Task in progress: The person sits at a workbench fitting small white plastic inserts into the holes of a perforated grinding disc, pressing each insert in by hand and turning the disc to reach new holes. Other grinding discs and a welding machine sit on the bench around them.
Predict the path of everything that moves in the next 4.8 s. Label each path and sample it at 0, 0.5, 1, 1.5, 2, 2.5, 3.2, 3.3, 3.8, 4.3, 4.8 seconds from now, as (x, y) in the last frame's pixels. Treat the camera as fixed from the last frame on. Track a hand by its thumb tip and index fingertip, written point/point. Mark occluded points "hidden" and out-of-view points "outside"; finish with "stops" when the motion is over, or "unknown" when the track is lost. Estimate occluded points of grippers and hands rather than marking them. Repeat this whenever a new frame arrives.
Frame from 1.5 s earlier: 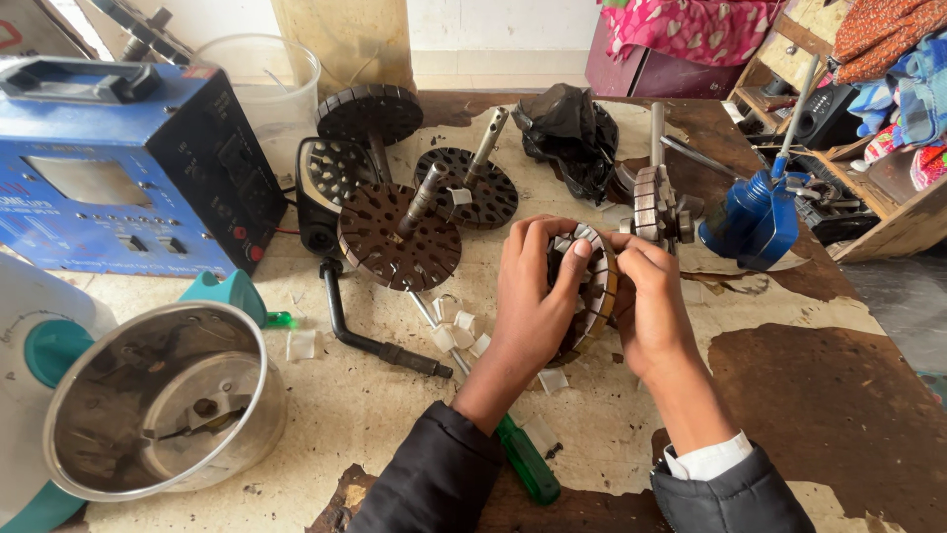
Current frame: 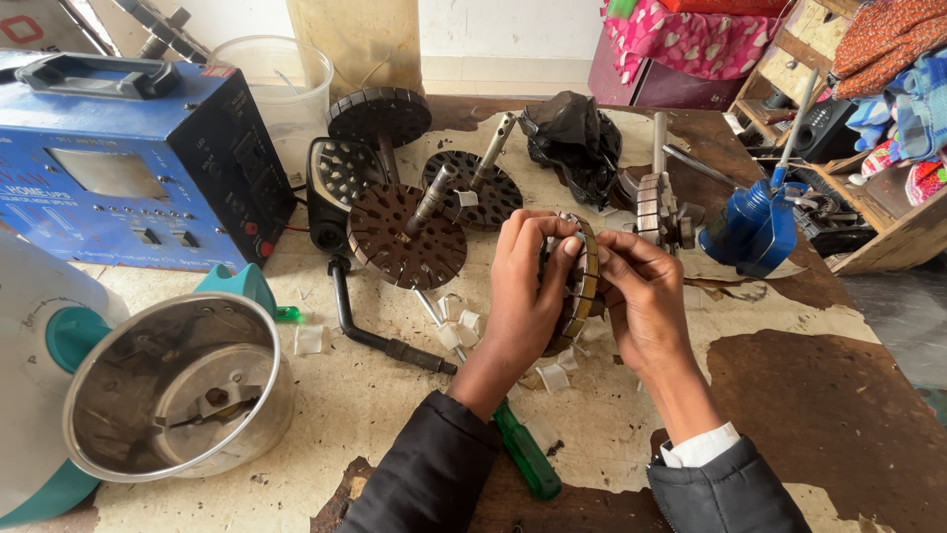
slotted metal disc with shaft and white inserts: (574, 284) (573, 286) (572, 287) (568, 288) (575, 288) (573, 291) (558, 290) stops
left hand: (575, 239)/(568, 231) (573, 237)/(566, 233) (573, 237)/(567, 234) (573, 236)/(566, 236) (579, 238)/(570, 236) (578, 240)/(572, 241) (569, 239)/(564, 239) (568, 241)/(565, 242) (567, 247)/(566, 249) (571, 242)/(563, 245) (544, 220)/(554, 222)
right hand: (602, 252)/(596, 240) (603, 253)/(597, 245) (603, 252)/(599, 245) (599, 253)/(597, 249) (606, 258)/(604, 252) (606, 259)/(606, 255) (589, 255)/(598, 252) (589, 253)/(610, 246) (578, 260)/(603, 190) (582, 257)/(574, 225) (586, 266)/(569, 216)

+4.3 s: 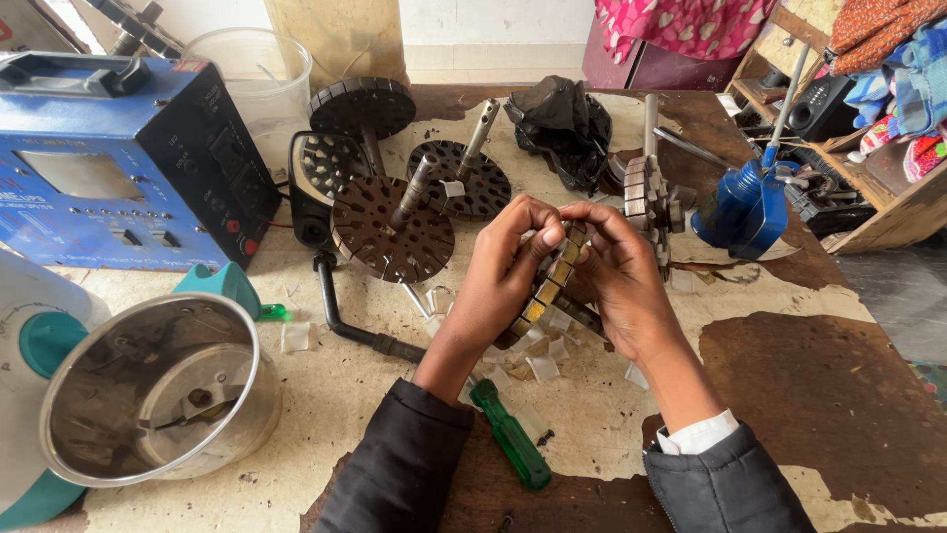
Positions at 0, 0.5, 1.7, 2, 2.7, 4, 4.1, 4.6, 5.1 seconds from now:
slotted metal disc with shaft and white inserts: (546, 284) (546, 282) (562, 285) (562, 286) (568, 290) (556, 289) (556, 289) (561, 289) (573, 292)
left hand: (562, 230)/(555, 234) (535, 209)/(546, 211) (561, 225)/(559, 225) (565, 225)/(560, 225) (572, 229)/(567, 226) (535, 221)/(538, 224) (528, 223)/(527, 224) (538, 232)/(529, 226) (559, 233)/(552, 221)
right hand: (574, 245)/(565, 213) (577, 254)/(560, 204) (589, 240)/(588, 232) (595, 236)/(593, 234) (607, 237)/(597, 237) (603, 243)/(593, 251) (599, 245)/(593, 252) (575, 257)/(559, 248) (588, 253)/(579, 227)

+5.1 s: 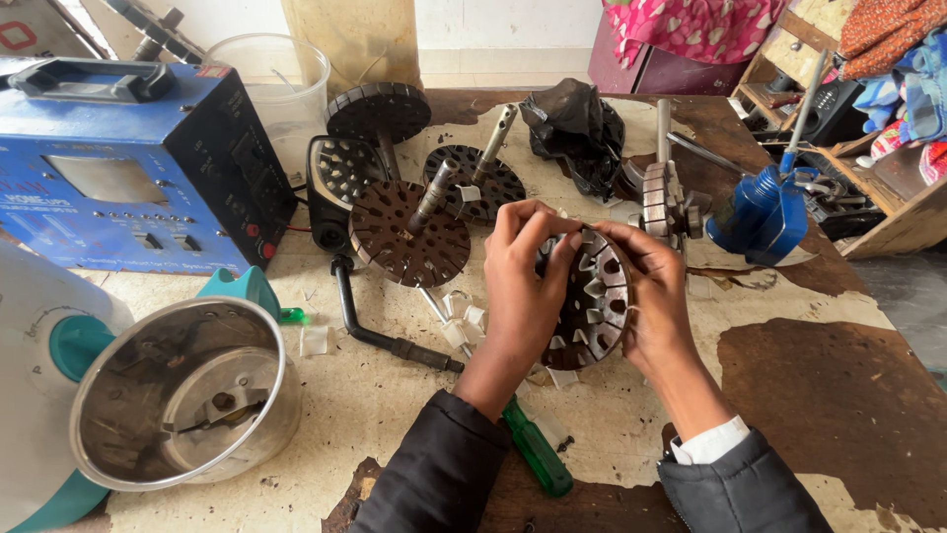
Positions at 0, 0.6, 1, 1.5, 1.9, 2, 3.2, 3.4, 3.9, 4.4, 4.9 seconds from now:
slotted metal disc with shaft and white inserts: (586, 296) (588, 297) (598, 307) (572, 257) (568, 261) (565, 260) (574, 248) stops
left hand: (572, 237)/(565, 225) (583, 242)/(575, 236) (601, 256)/(593, 241) (627, 268)/(555, 207) (618, 270)/(563, 215) (616, 276)/(564, 215) (611, 281)/(586, 214) (609, 280)/(588, 211) (607, 280)/(600, 218) (603, 282)/(591, 222) (603, 288)/(596, 223)
right hand: (600, 258)/(592, 231) (613, 240)/(597, 235) (610, 238)/(589, 243) (616, 227)/(598, 274) (610, 232)/(594, 263) (616, 229)/(591, 258) (617, 229)/(601, 233) (616, 231)/(601, 226) (614, 232)/(603, 234) (615, 237)/(612, 233) (617, 240)/(617, 237)

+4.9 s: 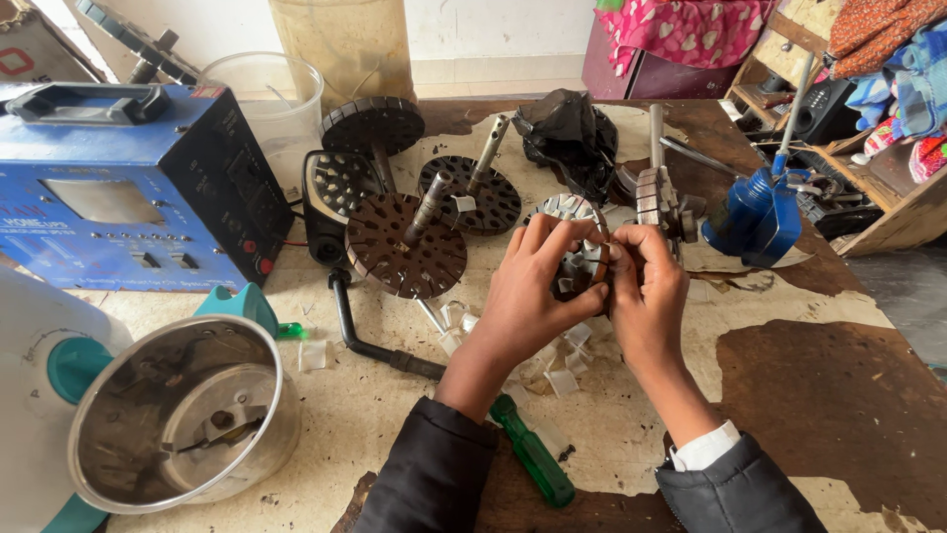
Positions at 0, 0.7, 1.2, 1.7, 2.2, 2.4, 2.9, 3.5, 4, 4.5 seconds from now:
left hand: (601, 294)/(592, 229) (604, 297)/(590, 236) (606, 297)/(594, 238) (599, 287)/(574, 230) (602, 305)/(582, 228) (594, 314)/(587, 239) (578, 245)/(588, 226) (590, 248)/(581, 235) stops
right hand: (614, 245)/(613, 241) (618, 254)/(616, 239) (615, 245)/(620, 245) (620, 248)/(621, 248) (619, 233)/(597, 231) (622, 230)/(604, 216) (612, 249)/(606, 237) (612, 261)/(612, 250) (612, 264)/(613, 258) (614, 265)/(618, 263)

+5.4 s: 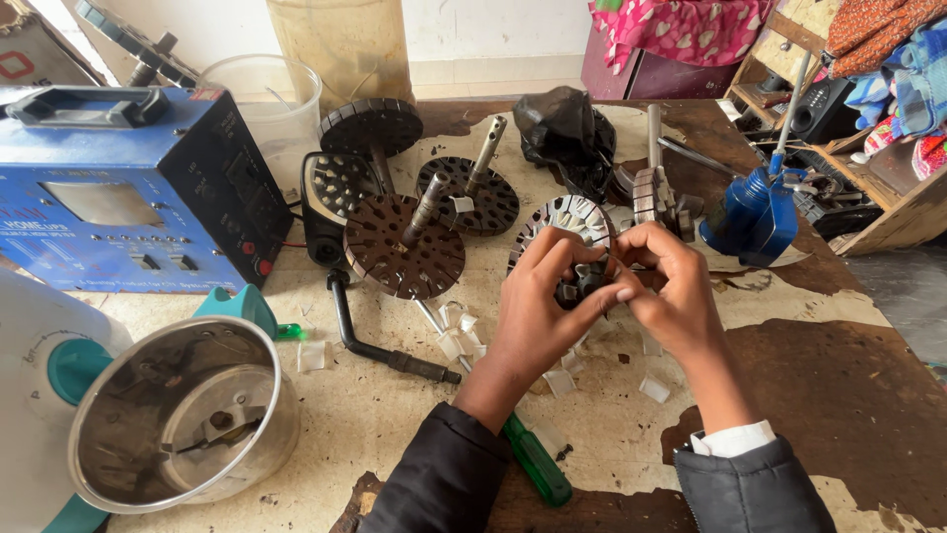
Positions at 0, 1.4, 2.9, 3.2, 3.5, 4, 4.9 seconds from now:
slotted metal disc with shaft and white inserts: (568, 253) (577, 253) (568, 261) (567, 263) (566, 261) (571, 267) (575, 275)
small white plastic insert: hidden hidden (562, 243) (556, 234) (533, 213) (488, 255) (408, 330)
left hand: (625, 287)/(595, 256) (583, 287)/(585, 249) (548, 226)/(546, 229) (543, 220)/(543, 220) (530, 230)/(518, 211) (571, 236)/(577, 224) (588, 240)/(576, 240)
right hand: (613, 271)/(615, 258) (626, 266)/(617, 218) (598, 260)/(598, 258) (599, 260)/(595, 262) (599, 253)/(610, 228) (603, 255)/(595, 245) (608, 264)/(606, 259)

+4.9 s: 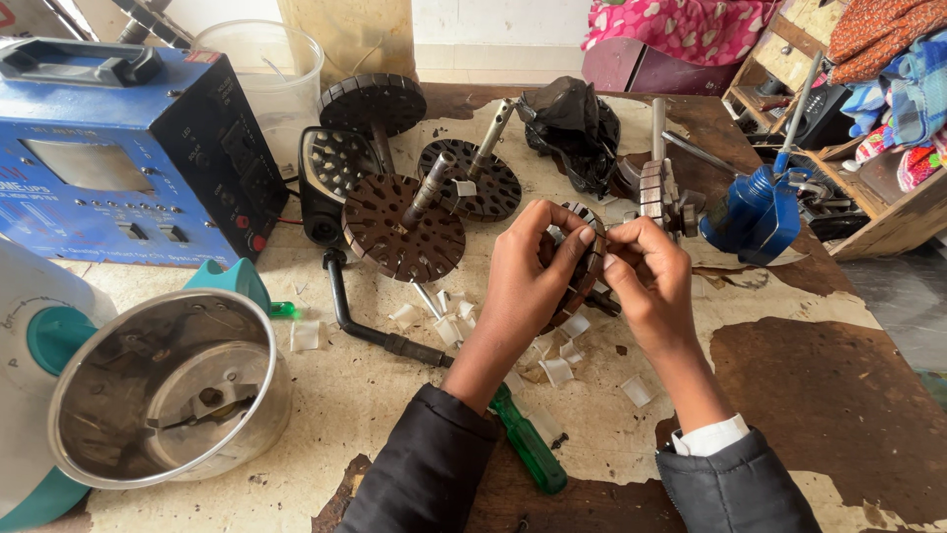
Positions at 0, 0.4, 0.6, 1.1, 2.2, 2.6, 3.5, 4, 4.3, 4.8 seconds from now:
left hand: (588, 231)/(576, 231) (588, 229)/(574, 232) (588, 228)/(574, 231) (582, 240)/(581, 228) (581, 236)/(571, 233) (586, 249)/(572, 238) (604, 279)/(594, 242) (606, 263)/(571, 213) (549, 233)/(561, 225) (565, 240)/(564, 223)
right hand: (606, 257)/(605, 252) (607, 246)/(605, 252) (606, 246)/(602, 250) (600, 252)/(597, 250) (598, 245)/(599, 254) (595, 245)/(597, 257) (607, 251)/(609, 253) (607, 251)/(616, 240) (582, 251)/(594, 218) (598, 253)/(595, 234)

